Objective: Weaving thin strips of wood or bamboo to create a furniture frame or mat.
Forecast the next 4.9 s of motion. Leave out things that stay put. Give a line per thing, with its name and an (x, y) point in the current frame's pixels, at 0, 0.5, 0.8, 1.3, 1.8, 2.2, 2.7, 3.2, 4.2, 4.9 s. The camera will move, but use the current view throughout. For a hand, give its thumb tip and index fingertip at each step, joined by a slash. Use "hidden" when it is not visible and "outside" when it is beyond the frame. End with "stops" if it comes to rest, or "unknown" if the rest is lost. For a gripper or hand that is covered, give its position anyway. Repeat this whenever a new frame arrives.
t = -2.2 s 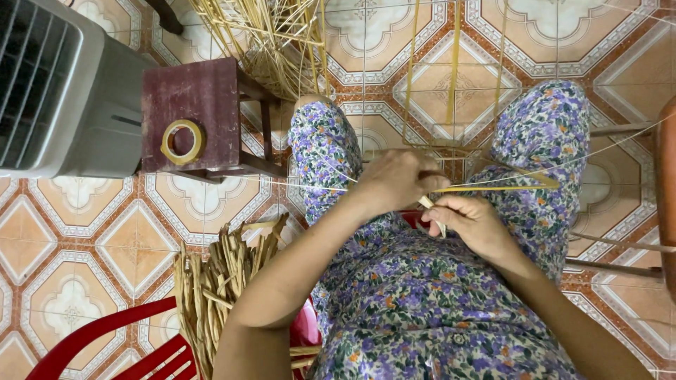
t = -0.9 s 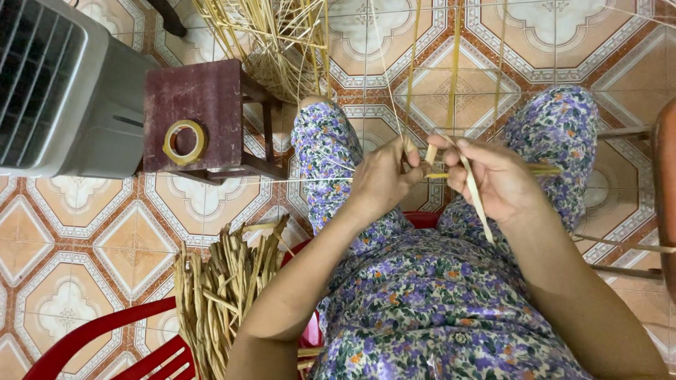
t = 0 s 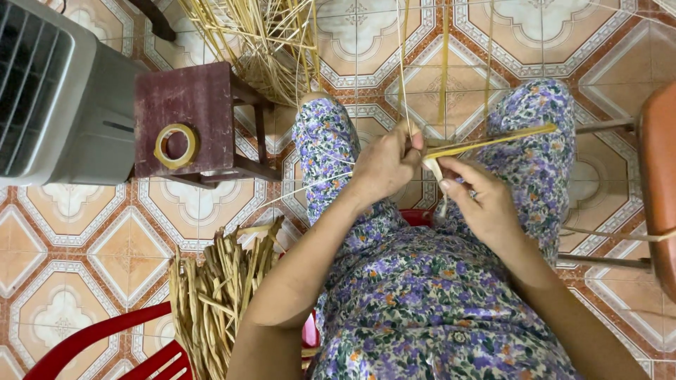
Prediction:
yellow rectangular stick frame: (465, 146) (443, 149) (455, 146) (470, 145) (469, 157) (493, 157) (515, 166) (461, 167) (455, 173) (455, 175)
flat pale fiber strip: (439, 179) (478, 159) (464, 81) (439, 176) (438, 182) (435, 179) (455, 186) (480, 113) (403, 108) (404, 119)
thin white reed: (401, 63) (266, 115) (464, 59) (407, 82) hidden hidden hidden hidden hidden hidden
left hand: (416, 150)/(414, 145) (418, 157)/(425, 141) (427, 161)/(427, 148) (414, 139)/(415, 148) (405, 163)/(419, 164) (429, 188)/(438, 167) (437, 182)/(426, 179) (423, 154)/(418, 166) (412, 153)/(407, 164) (414, 157)/(407, 167)
right hand: (449, 180)/(444, 167) (457, 121)/(440, 131) (511, 66)/(458, 86) (437, 173)/(428, 177) (447, 197)/(433, 190) (444, 170)/(436, 175) (435, 139)/(425, 151) (578, 153)/(555, 142) outside outside

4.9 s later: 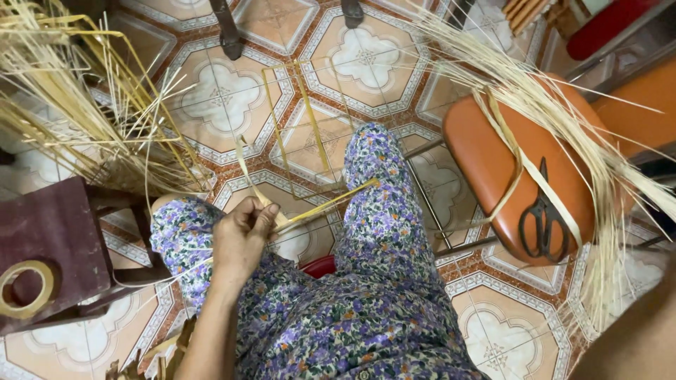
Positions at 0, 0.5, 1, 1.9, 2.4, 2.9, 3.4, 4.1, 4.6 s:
yellow rectangular stick frame: (315, 210) (311, 204) (304, 193) (286, 204) (287, 204) (304, 195) (307, 194) (303, 195) (296, 201)
flat pale fiber strip: (249, 179) (247, 178) (242, 167) (233, 165) (230, 164) (275, 213) (296, 213) (316, 216) (295, 173)
thin white reed: hidden hidden hidden (152, 186) (149, 187) (153, 184) (151, 188) (152, 195) (150, 211)
thin white reed: hidden hidden hidden (405, 177) (400, 174) (392, 160) stops
left hand: (272, 208)/(272, 219) (270, 205)/(268, 216) (269, 199)/(266, 196) (273, 201)/(269, 193) (274, 196)/(265, 194) (283, 217)/(277, 208) (283, 217)/(280, 210) (282, 211)/(278, 202) (280, 217)/(274, 208)

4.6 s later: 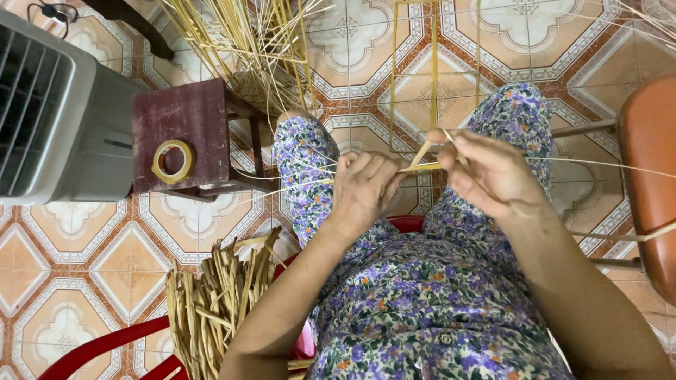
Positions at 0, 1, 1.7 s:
flat pale fiber strip: (438, 137) (415, 191) (457, 130)
thin white reed: (290, 132) (313, 110) (310, 112)
thin white reed: (576, 160) (573, 142) (572, 148)
left hand: (404, 177)/(403, 166) (405, 171)/(415, 157) (419, 165)/(415, 162)
right hand: (458, 138)/(437, 140) (420, 196)/(419, 182) (472, 139)/(447, 140)

